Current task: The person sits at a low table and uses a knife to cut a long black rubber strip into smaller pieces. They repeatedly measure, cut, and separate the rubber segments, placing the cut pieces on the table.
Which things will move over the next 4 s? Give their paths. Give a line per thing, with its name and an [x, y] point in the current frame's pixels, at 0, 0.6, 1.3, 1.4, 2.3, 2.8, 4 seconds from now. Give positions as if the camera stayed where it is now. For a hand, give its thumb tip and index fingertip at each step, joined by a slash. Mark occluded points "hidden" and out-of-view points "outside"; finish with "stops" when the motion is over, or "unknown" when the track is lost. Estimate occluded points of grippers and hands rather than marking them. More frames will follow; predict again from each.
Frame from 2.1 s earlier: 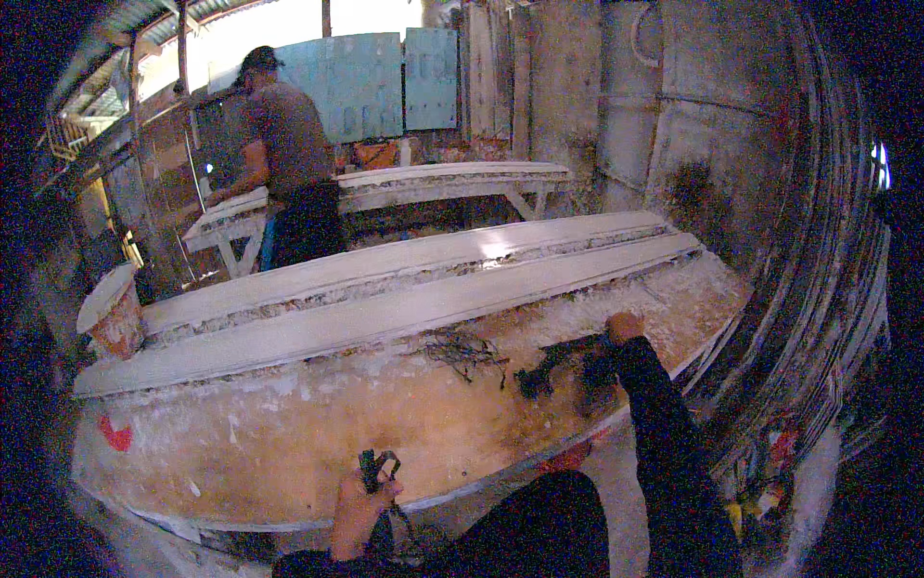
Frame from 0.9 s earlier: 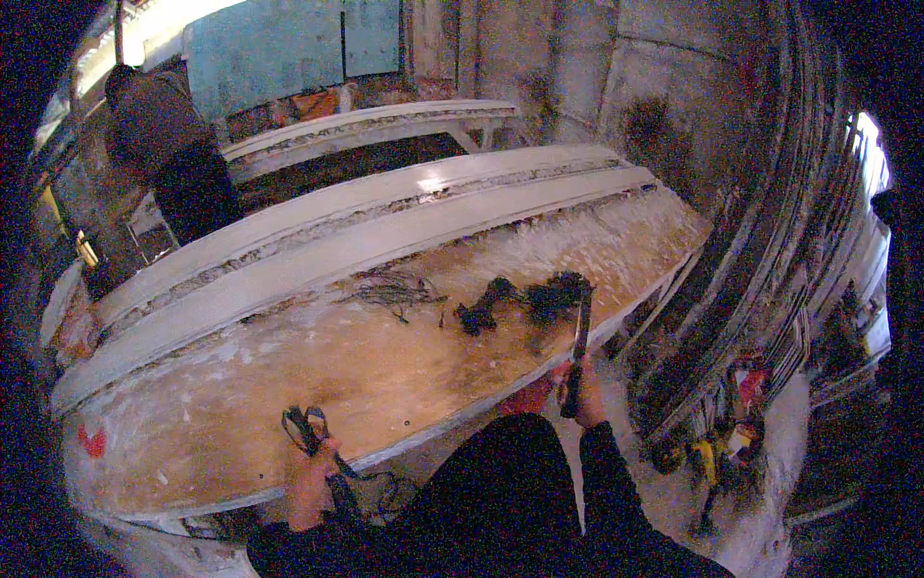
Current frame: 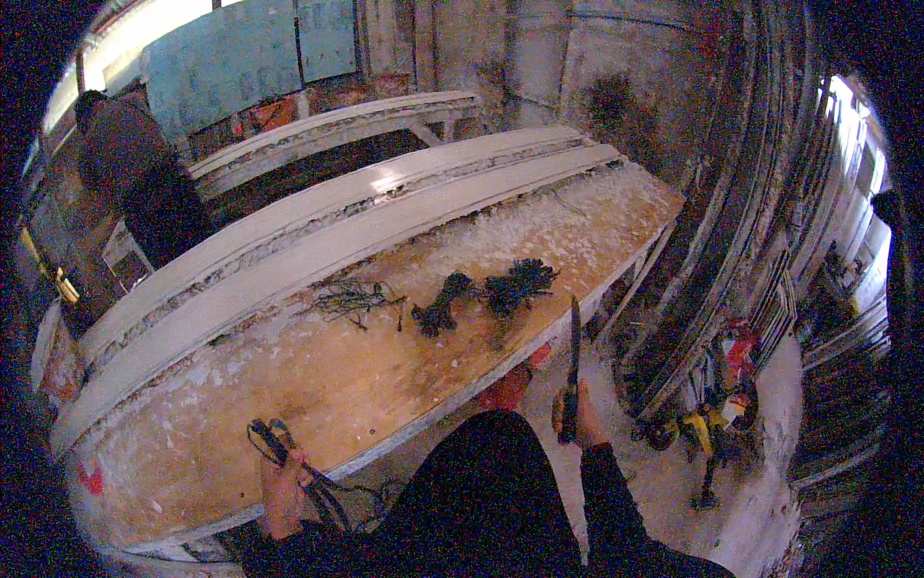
black-handled knife: [572, 373] [556, 402] [394, 445] [370, 449] [356, 431] [341, 428] [400, 406]
bunch of black rubber strips: [282, 451] [283, 452] [283, 448] [274, 451] [340, 461] [366, 460] [316, 495]
left hand: [299, 450]/[292, 447] [298, 450]/[293, 446] [305, 450]/[297, 453] [297, 450]/[290, 453] [344, 472]/[333, 451] [388, 476]/[362, 456] [347, 511]/[338, 490]
right hand: [582, 381]/[562, 406] [563, 408]/[555, 428] [444, 472]/[444, 442] [427, 478]/[425, 446] [406, 462]/[415, 437] [397, 451]/[400, 427] [442, 455]/[449, 433]

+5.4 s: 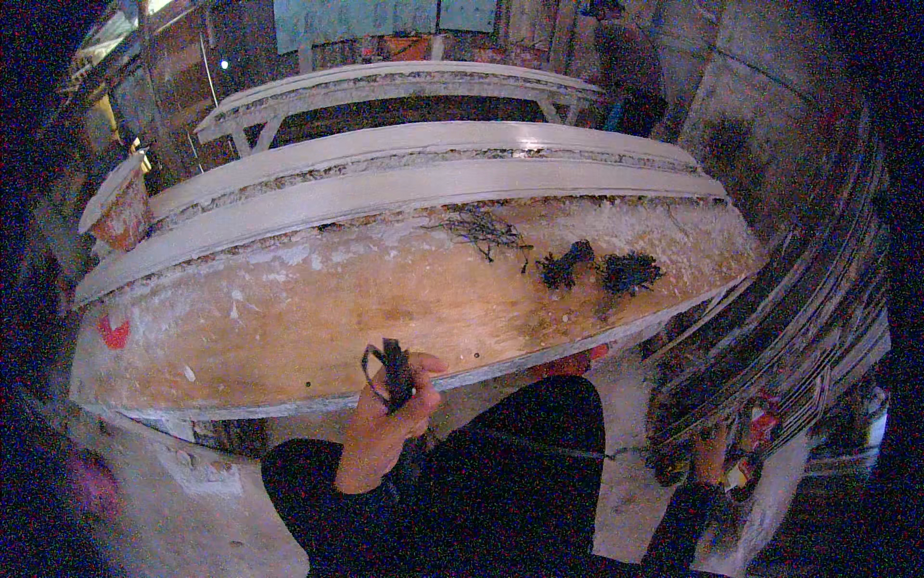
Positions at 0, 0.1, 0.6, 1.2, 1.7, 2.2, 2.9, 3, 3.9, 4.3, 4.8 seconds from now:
black-handled knife: hidden hidden [485, 392] [481, 387] [488, 379] [471, 370] [593, 339] [534, 372] [452, 374] [472, 376] [643, 313]
bunch of black rubber strips: [393, 381] [407, 374] [393, 357] [398, 357] [445, 382] [488, 399] [372, 352] [390, 352] [486, 407] [462, 395] [350, 393]
left hand: [434, 392]/[437, 369] [437, 388]/[438, 356] [384, 350]/[392, 343] [392, 359]/[401, 355] [441, 387]/[445, 376] [478, 399]/[487, 411] [362, 360]/[373, 372] [383, 360]/[386, 371] [496, 408]/[479, 408] [473, 401]/[459, 401] [356, 386]/[363, 379]
right hand: [697, 422]/[715, 411] [681, 406]/[701, 391] [525, 427]/[547, 403] [522, 419]/[550, 397] [524, 412]/[551, 391] [517, 402]/[545, 381] [606, 373]/[620, 366] [566, 407]/[583, 391] [503, 405]/[521, 382] [517, 400]/[535, 379] [637, 337]/[642, 338]

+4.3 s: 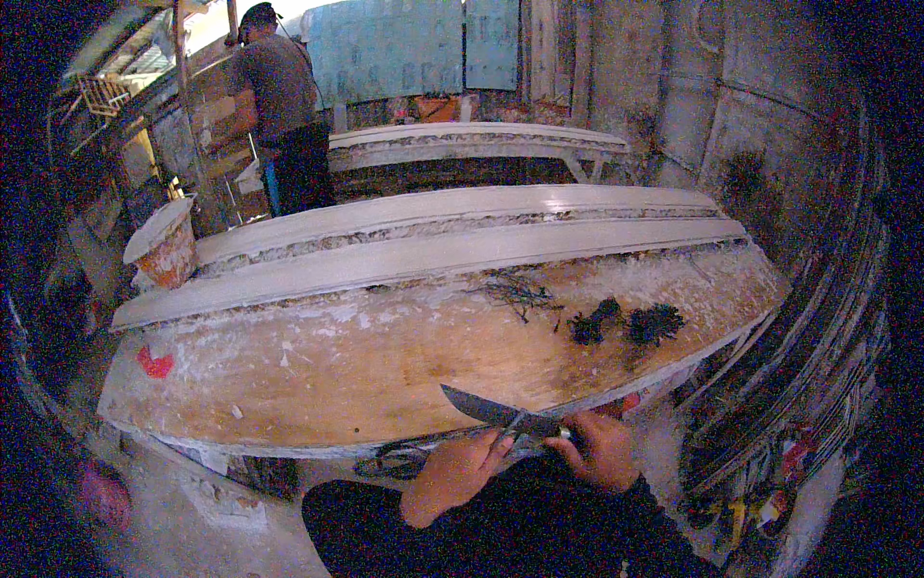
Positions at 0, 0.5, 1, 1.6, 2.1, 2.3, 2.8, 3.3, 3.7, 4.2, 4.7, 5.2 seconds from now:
black-handled knife: [513, 419] [661, 360] [523, 360] [528, 360] [528, 360] [528, 360] [528, 360] [523, 360] [533, 375] [539, 411] [522, 392] [512, 391]
bunch of black rubber strips: [501, 439] [402, 434] [404, 437] [458, 439] [577, 364] [523, 408] [472, 422] [419, 412] [418, 403] [426, 397] [500, 427] [501, 429]
left hand: [511, 443]/[498, 445] [410, 428]/[414, 423] [415, 447]/[413, 421] [526, 493]/[551, 481] [535, 459]/[545, 430] [486, 427]/[480, 389] [499, 441]/[510, 445] [444, 424]/[451, 438] [435, 421]/[439, 432] [435, 414]/[429, 416] [484, 449]/[484, 435] [501, 455]/[496, 441]
right hand: [550, 442]/[566, 424] [659, 383]/[664, 384] [555, 376]/[561, 360] [488, 456]/[466, 472] [580, 394]/[563, 414] [527, 448]/[519, 471] [488, 481]/[480, 490] [557, 383]/[563, 357] [562, 410]/[567, 389] [587, 446]/[588, 424] [561, 431]/[578, 404] [558, 420]/[568, 399]

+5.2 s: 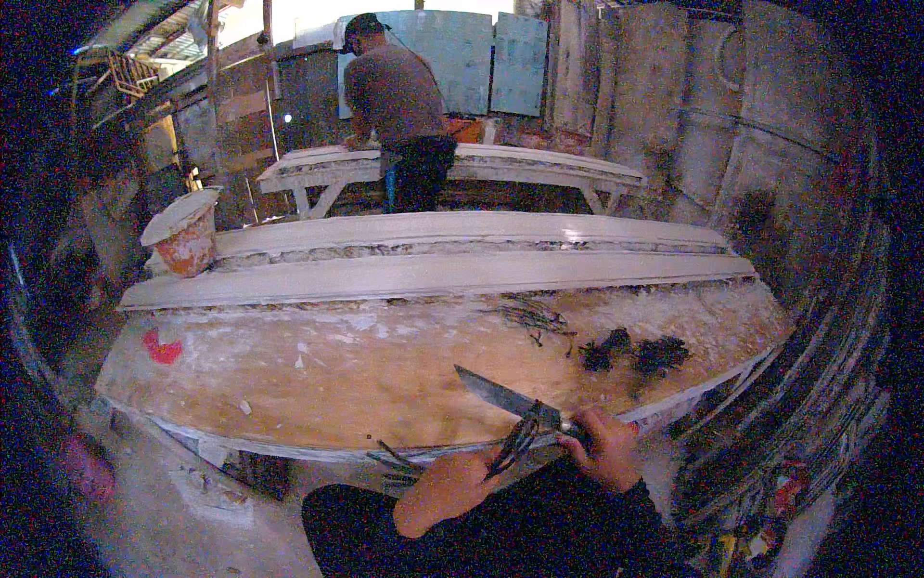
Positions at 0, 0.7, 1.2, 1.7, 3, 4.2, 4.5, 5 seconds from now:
black-handled knife: [525, 409] [553, 436] [551, 422] [551, 432] [552, 421] [675, 342] [675, 336] [684, 344]
bunch of black rubber strips: [511, 445] [444, 416] [452, 415] [456, 415] [509, 443] [383, 378] [370, 382] [350, 385]
left hand: [510, 469]/[504, 456] [440, 438]/[431, 437] [440, 445]/[432, 440] [441, 447]/[433, 444] [505, 464]/[494, 461] [386, 390]/[387, 373] [351, 388]/[352, 366] [343, 391]/[345, 377]
right hand: [565, 440]/[576, 420] [592, 467]/[601, 442] [585, 456]/[604, 438] [586, 464]/[606, 441] [593, 449]/[602, 429] [689, 355]/[698, 347] [688, 335]/[695, 322] [572, 395]/[568, 379]

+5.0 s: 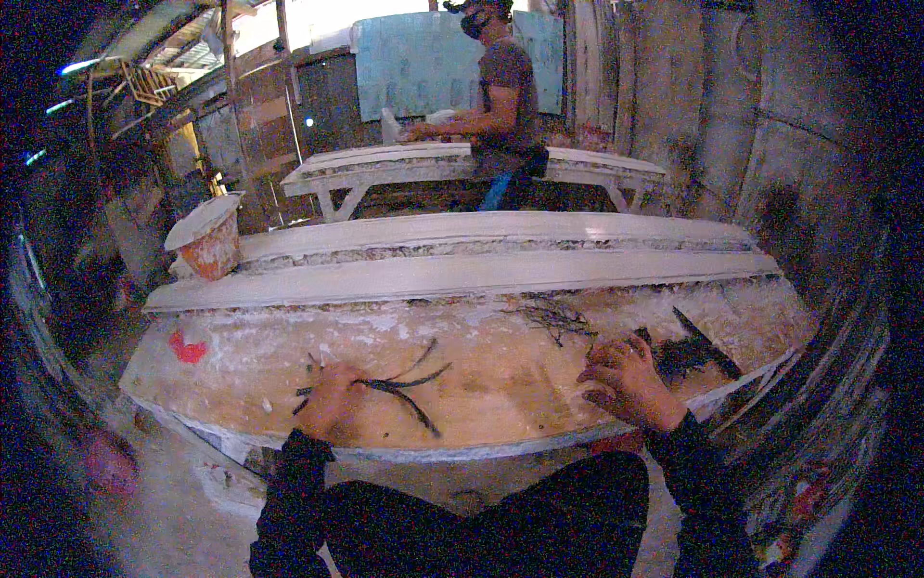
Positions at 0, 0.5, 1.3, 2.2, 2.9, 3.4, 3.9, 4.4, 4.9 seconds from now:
bunch of black rubber strips: [372, 386] [321, 367] stops
single black rubber strip: hidden hidden [406, 302] [484, 377] stops
left hand: [365, 392]/[368, 378] [303, 364]/[306, 352] [396, 301]/[405, 288] [483, 375]/[482, 381] [480, 378]/[480, 379] [481, 376]/[481, 379] [480, 376]/[481, 377] [480, 380]/[480, 371] [483, 374]/[481, 366]
right hand: [592, 398]/[587, 381] [619, 418]/[614, 403] [531, 354]/[520, 350] [493, 379]/[498, 384] [497, 374]/[502, 380] [495, 375]/[501, 381] [489, 382]/[492, 384] [494, 377]/[494, 379] [498, 370]/[500, 376]

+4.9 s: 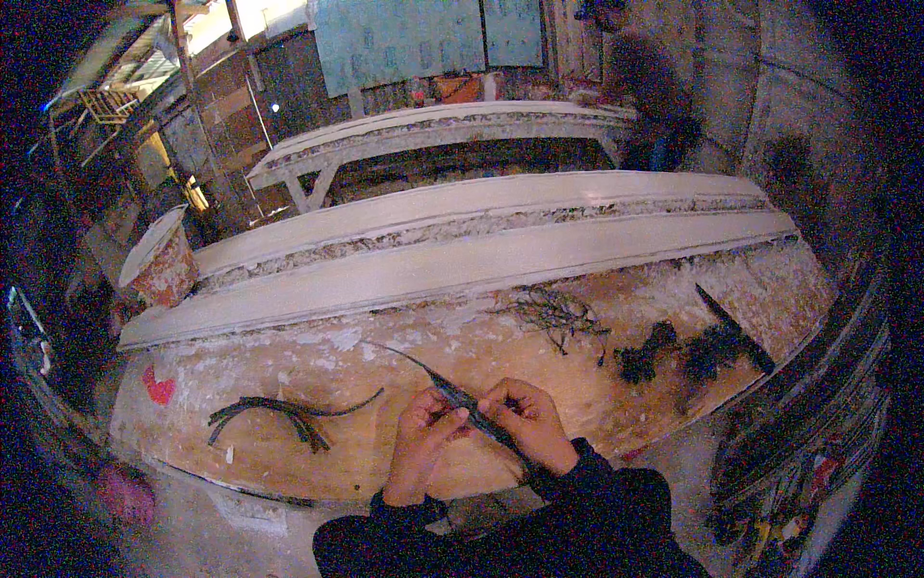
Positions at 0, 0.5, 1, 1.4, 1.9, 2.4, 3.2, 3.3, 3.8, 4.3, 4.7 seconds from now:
single black rubber strip: [469, 409] [467, 410] [447, 390] [451, 387] [444, 388] [438, 400] [456, 400] [470, 402] [485, 420] [488, 421] [478, 423]
loose pile of thin black strings: [553, 314] [553, 314] [539, 311] [547, 325] [570, 352] [577, 356] stops
left hand: [464, 410]/[462, 397] [460, 405]/[457, 392] [444, 393]/[440, 382] [449, 392]/[445, 381] [441, 390]/[438, 379] [431, 394]/[430, 382] [454, 402]/[454, 390] [468, 407]/[467, 395] [476, 417]/[473, 402] [479, 419]/[480, 413] [468, 411]/[470, 413]
right hand: [483, 404]/[486, 409] [480, 408]/[484, 415] [539, 347]/[540, 321] [544, 342]/[543, 317] [583, 362]/[579, 340] outside [475, 429]/[480, 414] [484, 423]/[488, 416] [491, 417]/[494, 423] [499, 420]/[503, 428] [486, 433]/[493, 437]

